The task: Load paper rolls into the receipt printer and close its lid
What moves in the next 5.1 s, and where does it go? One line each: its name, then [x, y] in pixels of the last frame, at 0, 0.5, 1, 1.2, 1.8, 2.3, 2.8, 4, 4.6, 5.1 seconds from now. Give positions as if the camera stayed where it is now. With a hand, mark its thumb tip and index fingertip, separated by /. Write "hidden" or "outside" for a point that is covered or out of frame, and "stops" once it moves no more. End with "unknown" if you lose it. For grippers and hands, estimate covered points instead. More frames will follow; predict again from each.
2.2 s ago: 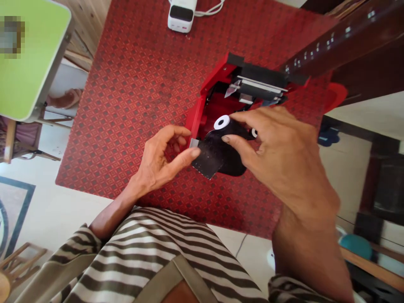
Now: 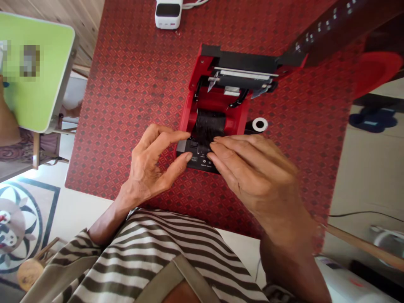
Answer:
thick black paper roll with white end: [210, 124] [209, 126] [210, 126] [209, 128] [212, 153] hidden hidden hidden [209, 126] [206, 121]
black and red receipt printer lid: [246, 66] [246, 66] [246, 66] [237, 86] [220, 109] [221, 109] [220, 110] [221, 111] [244, 66] [244, 66]
left hand: [188, 153]/[192, 138] [196, 147]/[206, 144] [194, 151]/[201, 156] [194, 154]/[200, 159] [195, 156]/[200, 158] [184, 136]/[174, 106] [181, 135]/[176, 109] [179, 143]/[180, 118] [185, 146]/[181, 120] [185, 149]/[182, 121]
right hand: [212, 156]/[197, 149] [208, 149]/[196, 152] [280, 79]/[283, 20] [286, 91]/[248, 62] [234, 154]/[218, 138] [238, 155]/[221, 139] [234, 159]/[222, 137] [236, 173]/[245, 153] [225, 130]/[208, 123] [211, 120]/[199, 125]

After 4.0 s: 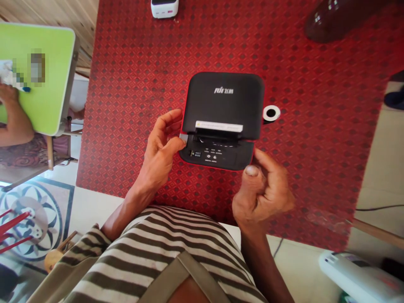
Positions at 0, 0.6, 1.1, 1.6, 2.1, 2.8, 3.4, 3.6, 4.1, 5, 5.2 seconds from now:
thick black paper roll with white end: hidden [212, 119] [209, 113] [215, 114] [358, 130] [255, 158] stops
thin black paper roll with white end: [271, 114] [271, 114] [271, 114] [271, 114] [271, 114] [271, 114] [271, 114] [271, 111] [248, 113] [199, 117] [201, 116]
black and red receipt printer lid: [224, 101] [248, 48] stops
left hand: [182, 139]/[182, 112] [188, 141]/[183, 114] [188, 144]/[184, 115] [187, 144]/[184, 116] [186, 142]/[182, 113] [181, 140]/[179, 112] [181, 140]/[179, 112] [182, 140]/[180, 112] [186, 142]/[182, 115] [189, 144]/[185, 116] [190, 145]/[186, 116]
right hand: [244, 167]/[253, 145] [229, 122]/[211, 115] [215, 112]/[203, 118] [213, 117]/[206, 116] [298, 133]/[340, 112] [239, 160]/[245, 150] [253, 128]/[266, 105] [247, 124]/[253, 108] unknown

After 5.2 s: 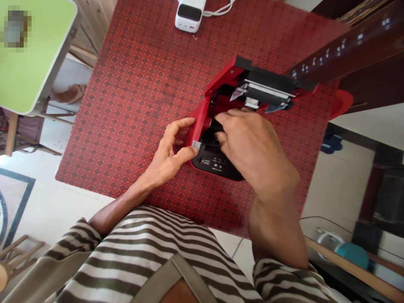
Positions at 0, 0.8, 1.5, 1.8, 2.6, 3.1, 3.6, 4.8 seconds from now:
thin black paper roll with white end: [216, 127] [225, 125] [228, 130] [228, 131] [230, 155] hidden hidden [218, 131]
black and red receipt printer lid: [270, 82] [270, 82] [270, 82] [270, 82] [243, 116] [239, 117] [239, 117] [261, 100]
left hand: [197, 151]/[195, 123] [197, 151]/[194, 123] [218, 153]/[226, 154] [212, 155]/[224, 160] [211, 154]/[226, 160] [200, 132]/[194, 96] [201, 136]/[195, 111] [193, 147]/[191, 121]
right hand: [222, 132]/[210, 134] [224, 150]/[204, 137] [235, 151]/[220, 156] [246, 159]/[243, 148] [257, 154]/[239, 141] [252, 156]/[233, 145] [247, 158]/[233, 143] [246, 184]/[251, 174]

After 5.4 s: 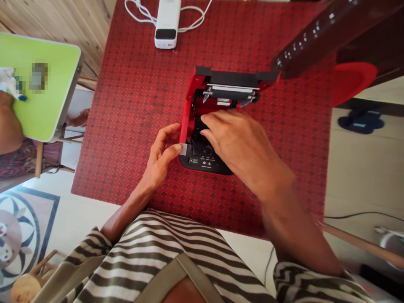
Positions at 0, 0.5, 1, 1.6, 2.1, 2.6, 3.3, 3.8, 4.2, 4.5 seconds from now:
thick black paper roll with white end: [242, 165] [242, 165] [242, 165] [242, 165] [242, 165] [242, 166] hidden [209, 142] [200, 135] [194, 130]
thin black paper roll with white end: [202, 125] [202, 123] [210, 132] [274, 114] [247, 117] [249, 120] stops
left hand: [182, 144]/[180, 127] [181, 142]/[181, 129] [181, 141]/[181, 129] [176, 138]/[177, 126] [176, 138]/[178, 127] [177, 138]/[179, 126] [219, 193]/[214, 123] [192, 163]/[189, 143] [192, 173]/[205, 154] [187, 150]/[198, 151]
right hand: [208, 127]/[198, 131] [208, 125]/[197, 125] [212, 133]/[209, 131] [258, 112]/[261, 111] [234, 128]/[242, 114] [225, 171]/[231, 158] [245, 204]/[256, 178] [202, 147]/[217, 133] [209, 139]/[208, 134] [202, 134]/[205, 136]

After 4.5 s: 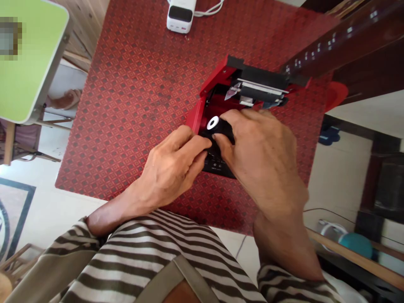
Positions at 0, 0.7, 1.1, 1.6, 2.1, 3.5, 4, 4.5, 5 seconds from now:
black and red receipt printer lid: [263, 80] [263, 80] [263, 80] [263, 80] [263, 80] [228, 115] [228, 117] [228, 117] [251, 96]
left hand: [199, 149]/[212, 151] [182, 145]/[193, 145] [184, 146]/[194, 144] [208, 158]/[218, 147] [211, 155]/[219, 159] [188, 137]/[188, 104] [195, 146]/[193, 117] [188, 145]/[191, 119] [190, 143]/[188, 121]
right hand: [212, 133]/[216, 135] [205, 132]/[211, 135] [213, 131]/[208, 135] [224, 153]/[212, 155] unknown

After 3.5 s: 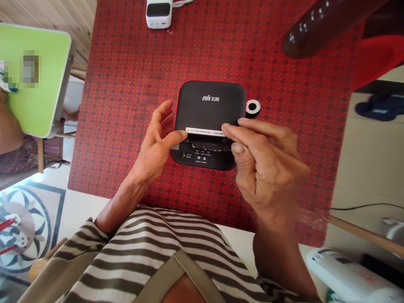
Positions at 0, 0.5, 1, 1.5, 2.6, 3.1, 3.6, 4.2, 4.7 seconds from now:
thick black paper roll with white end: hidden hidden hidden [203, 128] [205, 120] [227, 127] [259, 173] [232, 165] [234, 169]
black and red receipt printer lid: [211, 106] [211, 108] [211, 108] [229, 82] [230, 62] stops
left hand: [180, 134]/[173, 101] [179, 141]/[177, 113] [178, 141]/[176, 115] [178, 140]/[176, 118] [172, 136]/[176, 122] [171, 137]/[175, 122] [169, 133]/[172, 119] stops
right hand: [231, 146]/[214, 130] [244, 157]/[249, 129] [241, 165]/[256, 143] [245, 161]/[253, 145] [204, 123]/[197, 122] [214, 135]/[215, 114] [236, 176]/[247, 165] [228, 171]/[224, 149] [270, 127]/[276, 117]

